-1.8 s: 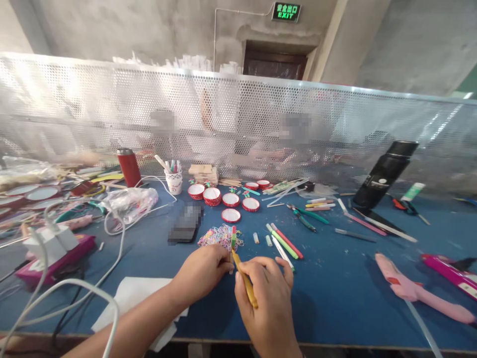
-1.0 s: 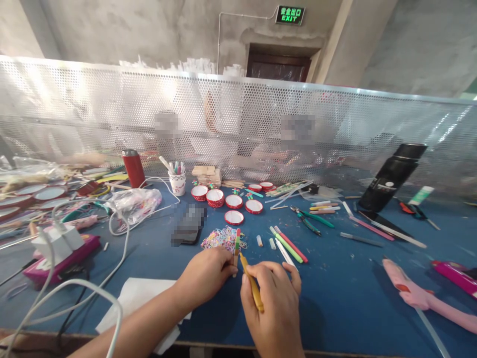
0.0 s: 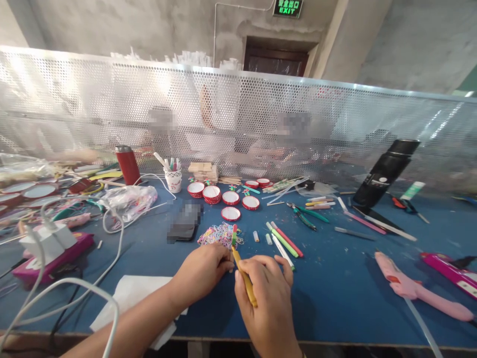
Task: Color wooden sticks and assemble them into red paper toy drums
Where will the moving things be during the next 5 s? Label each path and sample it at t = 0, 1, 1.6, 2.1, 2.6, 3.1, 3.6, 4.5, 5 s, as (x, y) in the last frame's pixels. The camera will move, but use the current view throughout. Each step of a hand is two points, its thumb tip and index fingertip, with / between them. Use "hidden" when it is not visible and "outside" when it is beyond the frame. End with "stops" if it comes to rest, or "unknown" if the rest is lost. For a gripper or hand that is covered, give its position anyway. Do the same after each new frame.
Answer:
wooden stick with colored stripes: (234, 240) (234, 240) (234, 242) (234, 241) (235, 242) (234, 242) (233, 243) (230, 235) (232, 227)
yellow marker: (244, 277) (245, 278) (245, 281) (246, 281) (245, 282) (244, 282) (247, 278) (285, 258) (278, 234)
left hand: (229, 263)/(228, 271) (231, 262)/(229, 271) (229, 263)/(228, 271) (229, 263)/(227, 271) (228, 262)/(226, 271) (228, 262)/(224, 270) (227, 263)/(227, 270) (231, 256)/(226, 266) (234, 247)/(227, 259)
right hand: (244, 272)/(238, 272) (245, 272)/(240, 273) (245, 274)/(239, 275) (245, 274)/(240, 276) (244, 274)/(239, 278) (244, 275)/(238, 277) (247, 271)/(242, 276) (284, 258)/(279, 243) (287, 249)/(272, 242)

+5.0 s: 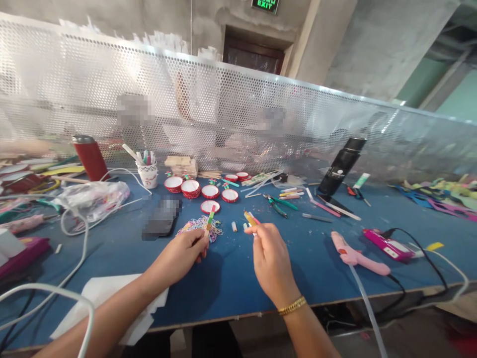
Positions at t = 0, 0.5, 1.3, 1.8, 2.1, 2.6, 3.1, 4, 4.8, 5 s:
wooden stick with colored stripes: (209, 221) (199, 215) (208, 223) (196, 223) (200, 225) (203, 225) (205, 227) (211, 225) stops
yellow marker: (252, 224) (239, 211) (239, 216) (245, 245) (243, 247) (242, 251) (240, 256) (254, 251) stops
translucent marker cap: (234, 227) (233, 226) (225, 232) (216, 235) (218, 238) (223, 244) (228, 247) (243, 233) stops
left hand: (211, 239)/(205, 251) (208, 230)/(203, 238) (222, 231)/(220, 245) (218, 236)/(210, 243) (220, 239)/(213, 242) (224, 240)/(218, 242) (228, 239)/(222, 243) (218, 237)/(217, 244) stops
right hand: (259, 236)/(247, 231) (237, 227)/(234, 222) (224, 236)/(229, 227) (249, 249)/(248, 223) (251, 251)/(241, 242) (253, 254)/(242, 247) (252, 261)/(242, 249) (257, 232)/(262, 235) (261, 243)/(265, 247) (262, 242)/(266, 247)

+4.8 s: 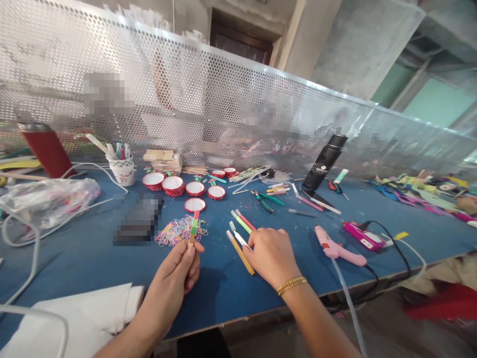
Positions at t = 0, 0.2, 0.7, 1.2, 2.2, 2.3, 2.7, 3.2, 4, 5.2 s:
wooden stick with colored stripes: (194, 229) (194, 228) (194, 229) (191, 228) (199, 238) (203, 239) (205, 239) (207, 237) (197, 236) (195, 238)
yellow marker: (241, 253) (241, 253) (241, 253) (233, 231) (236, 235) stops
translucent marker cap: (229, 235) (229, 235) (229, 235) (225, 219) stops
white marker: (242, 241) (243, 240) (240, 231) (236, 227) (244, 233) stops
pink hot glue gun: (333, 249) (333, 249) (333, 249) (333, 249) (333, 249) (333, 249) (333, 249) (336, 243) (342, 228) (253, 278)
left hand: (199, 242)/(201, 250) (199, 243)/(201, 250) (198, 243)/(200, 250) (198, 243)/(200, 250) (216, 254)/(207, 267) (217, 257)/(209, 267) (221, 257)/(213, 261) (221, 257)/(211, 263) (207, 252)/(209, 246) (202, 255)/(202, 259)
right hand: (248, 244)/(253, 248) (250, 243)/(254, 248) (240, 233)/(250, 238) (233, 234)/(241, 235) (235, 258)/(240, 272) (234, 259)/(240, 273) (235, 267)/(239, 279) (353, 247)/(349, 240) (337, 240)/(329, 232) (272, 303)/(243, 308)

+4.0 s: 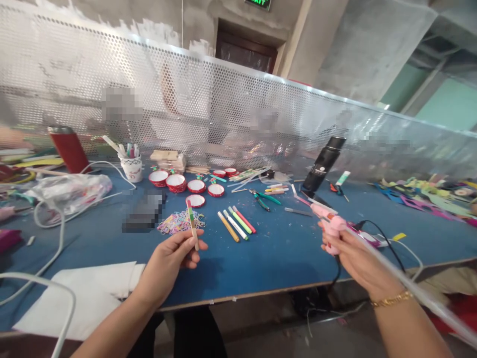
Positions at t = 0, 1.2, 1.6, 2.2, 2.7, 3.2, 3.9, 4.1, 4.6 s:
wooden stick with colored stripes: (192, 224) (190, 224) (191, 224) (191, 225) (192, 225) (191, 225) (191, 224) (191, 224) (184, 218)
pink hot glue gun: (332, 225) (240, 261) (236, 258) (235, 257) (235, 257) (234, 259) (233, 259) (233, 259) (281, 244)
left hand: (199, 237)/(203, 234) (195, 237)/(195, 242) (196, 240)/(196, 249) (198, 239)/(197, 248) (197, 239)/(197, 248) (197, 239)/(197, 247) (196, 240)/(196, 244) (197, 239)/(197, 244) (191, 233)/(192, 232)
right hand: (323, 234)/(318, 228) (249, 276)/(225, 280) (243, 271)/(224, 271) (242, 270)/(224, 276) (244, 271)/(226, 273) (243, 272)/(224, 277) (241, 272)/(224, 278) (242, 273)/(224, 279) (286, 259)/(265, 251)

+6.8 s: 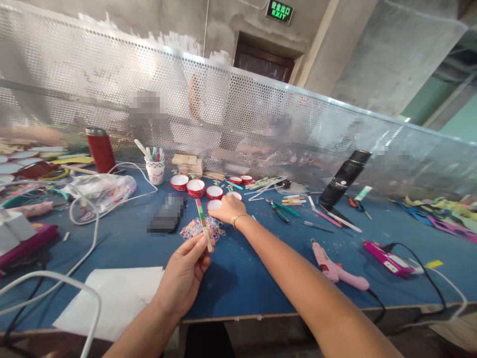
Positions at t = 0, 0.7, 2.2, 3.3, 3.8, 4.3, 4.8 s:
wooden stick with colored stripes: (204, 225) (208, 221) (211, 227) (211, 233) (210, 238) stops
red and white paper drum: (214, 207) (226, 254) (241, 263) (233, 273) (224, 271) (222, 268) (221, 268)
left hand: (209, 236)/(212, 236) (213, 238)/(217, 232) (223, 244)/(224, 244) (214, 233)/(211, 232) (211, 235)/(210, 236) stops
right hand: (209, 211)/(222, 204) (219, 272)/(237, 240) (250, 284)/(234, 248) (230, 300)/(233, 255) (218, 292)/(235, 249) (217, 287)/(233, 248) (217, 287)/(231, 248)

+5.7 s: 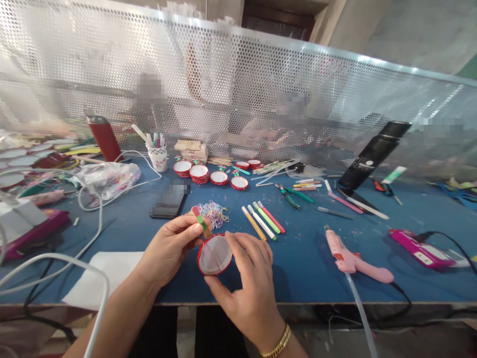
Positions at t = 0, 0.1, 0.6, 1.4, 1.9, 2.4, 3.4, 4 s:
wooden stick with colored stripes: (203, 226) (204, 226) (204, 226) (206, 221) (206, 219) (209, 217) (216, 209) (216, 208)
red and white paper drum: (215, 256) (215, 255) (214, 255) (217, 250) (217, 249) (215, 250) (215, 239) (213, 238)
left hand: (206, 225)/(206, 227) (206, 225)/(206, 227) (205, 226)/(205, 227) (211, 235)/(209, 222) (214, 232)/(211, 218) (213, 227)/(212, 213) (214, 223)/(216, 227) (212, 221)/(216, 224)
right hand: (212, 272)/(227, 236) (211, 271)/(226, 236) (211, 270)/(227, 235) (212, 264)/(228, 233) (211, 262)/(228, 232) (208, 274)/(232, 228) (208, 254)/(226, 221) (203, 254)/(224, 222)

